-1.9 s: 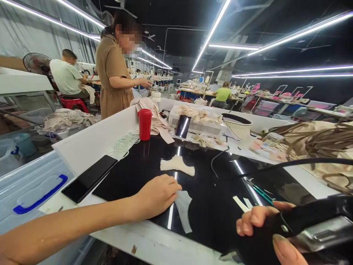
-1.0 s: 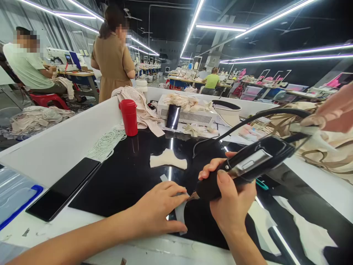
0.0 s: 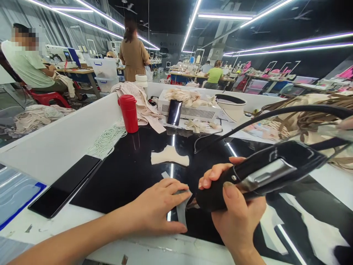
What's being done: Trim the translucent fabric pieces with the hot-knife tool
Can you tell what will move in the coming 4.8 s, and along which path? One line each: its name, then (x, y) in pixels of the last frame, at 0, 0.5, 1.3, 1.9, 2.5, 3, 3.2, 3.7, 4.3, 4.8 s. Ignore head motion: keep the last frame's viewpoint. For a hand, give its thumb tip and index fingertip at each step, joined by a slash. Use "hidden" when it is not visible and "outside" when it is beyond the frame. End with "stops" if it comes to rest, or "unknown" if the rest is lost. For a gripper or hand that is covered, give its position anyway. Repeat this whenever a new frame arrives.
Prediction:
black corded hot-knife tool: (258, 175) (254, 175) (268, 197) (277, 188) (287, 176) (270, 183) (268, 184) (274, 187) (266, 188) (270, 200)
translucent T-shaped fabric piece: (181, 202) (182, 203) (182, 203) (189, 197) (193, 203) (191, 203) stops
left hand: (184, 235)/(195, 197) (185, 235)/(197, 197) (186, 235)/(195, 198) (187, 225)/(191, 200) (186, 226)/(194, 213) (184, 226)/(195, 211) (182, 216)/(195, 210) (178, 225)/(195, 212) (179, 230)/(197, 212) (180, 233)/(199, 212)
right hand: (222, 177)/(231, 161) (218, 175)/(228, 162) (230, 196)/(236, 177) (244, 180)/(256, 167) (250, 170)/(265, 159) (233, 184)/(244, 168) (230, 181)/(243, 168) (234, 181)/(245, 168) (228, 185)/(241, 170) (230, 197)/(238, 176)

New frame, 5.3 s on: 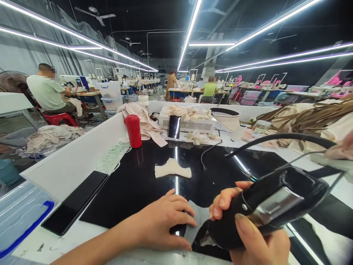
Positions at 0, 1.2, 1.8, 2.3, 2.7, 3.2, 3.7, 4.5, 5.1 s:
black corded hot-knife tool: (265, 208) (275, 187) (271, 185) (284, 185) (280, 182) (281, 179) (291, 180) (289, 176) (288, 171)
translucent T-shaped fabric piece: (197, 219) (199, 219) (199, 219) (201, 217) (202, 215) (201, 214) (195, 214) (193, 213) (190, 215)
left hand: (191, 252)/(200, 231) (196, 247)/(210, 222) (195, 245)/(208, 221) (195, 242)/(209, 223) (195, 242)/(210, 223) (196, 245)/(211, 225) (186, 209)/(192, 202) (183, 203)/(188, 201) (184, 201)/(188, 206)
right hand: (233, 207)/(237, 189) (241, 184)/(253, 172) (236, 183)/(249, 172) (249, 179)/(262, 170) (246, 177)/(258, 170) (247, 173)/(257, 168) (248, 179)/(257, 175) (278, 191)/(307, 172) (200, 208)/(193, 196)

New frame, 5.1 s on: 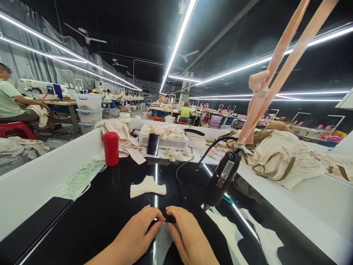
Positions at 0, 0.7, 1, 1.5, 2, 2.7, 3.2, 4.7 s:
translucent T-shaped fabric piece: (164, 236) (160, 234) (161, 228) (162, 221) (162, 221) (162, 222) (162, 219) (149, 183)
left hand: (159, 221)/(162, 226) (160, 217)/(164, 213) (160, 226)/(165, 208) (159, 218)/(162, 202) (160, 216)/(161, 200) (160, 221)/(161, 200) (159, 214)/(159, 197) (145, 180)/(149, 172)
right hand: (172, 225)/(166, 214) (171, 225)/(168, 232) (172, 222)/(169, 228) (171, 224)/(168, 230) (170, 225)/(167, 230) (170, 225)/(167, 230) (169, 222)/(167, 229) (154, 196)/(149, 195)

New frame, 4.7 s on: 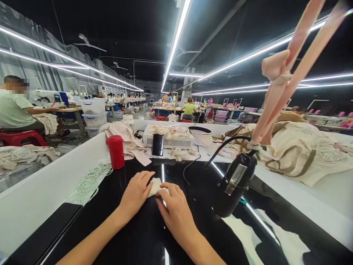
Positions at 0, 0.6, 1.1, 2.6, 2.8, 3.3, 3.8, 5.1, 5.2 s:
left hand: (151, 183)/(155, 174) (163, 205)/(173, 200) (166, 222)/(176, 222) (165, 223)/(176, 222) (165, 223)/(176, 222) (165, 223)/(176, 222) (165, 224)/(174, 222) (176, 238)/(185, 238) (189, 247)/(199, 250)
right hand: (162, 199)/(157, 198) (177, 240)/(172, 244) (178, 240)/(173, 244) (179, 240)/(174, 245) (178, 239)/(174, 244) (179, 243)/(174, 247) unknown

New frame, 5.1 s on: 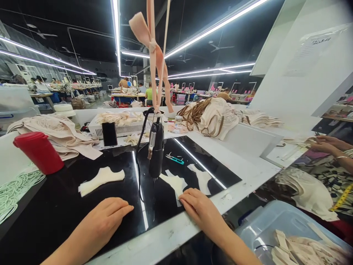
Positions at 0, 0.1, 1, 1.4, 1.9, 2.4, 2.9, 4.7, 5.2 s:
translucent T-shaped fabric piece: (175, 183) (175, 183) (179, 186) (180, 185) (180, 178) (179, 173) (194, 173) (126, 231) (125, 227)
left hand: (123, 213)/(134, 209) (134, 215)/(144, 212) (181, 214)/(175, 206) (181, 212)/(176, 206) (182, 211)/(177, 206) (185, 211)/(178, 206) (182, 211)/(178, 207) (128, 216)/(129, 219) (124, 212)/(125, 216)
right hand: (183, 198)/(179, 204) (183, 198)/(179, 204) (185, 187)/(185, 190) (185, 178)/(184, 182) (183, 165)/(185, 170) (179, 154)/(181, 157) (188, 140)/(186, 141) unknown

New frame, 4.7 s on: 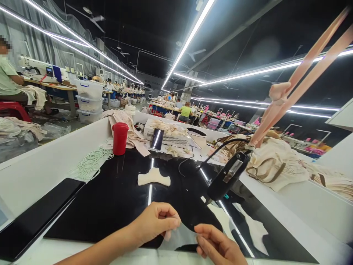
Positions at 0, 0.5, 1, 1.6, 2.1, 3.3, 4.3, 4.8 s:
translucent T-shaped fabric piece: (180, 237) (176, 232) (174, 231) (172, 225) (169, 219) (171, 228) (173, 227) (172, 232)
left hand: (181, 223)/(177, 226) (178, 217)/(174, 221) (176, 214)/(171, 218) (173, 210)/(168, 212) (170, 204)/(163, 207) (167, 210)/(165, 211) (170, 210)/(163, 211) (169, 212)/(165, 213)

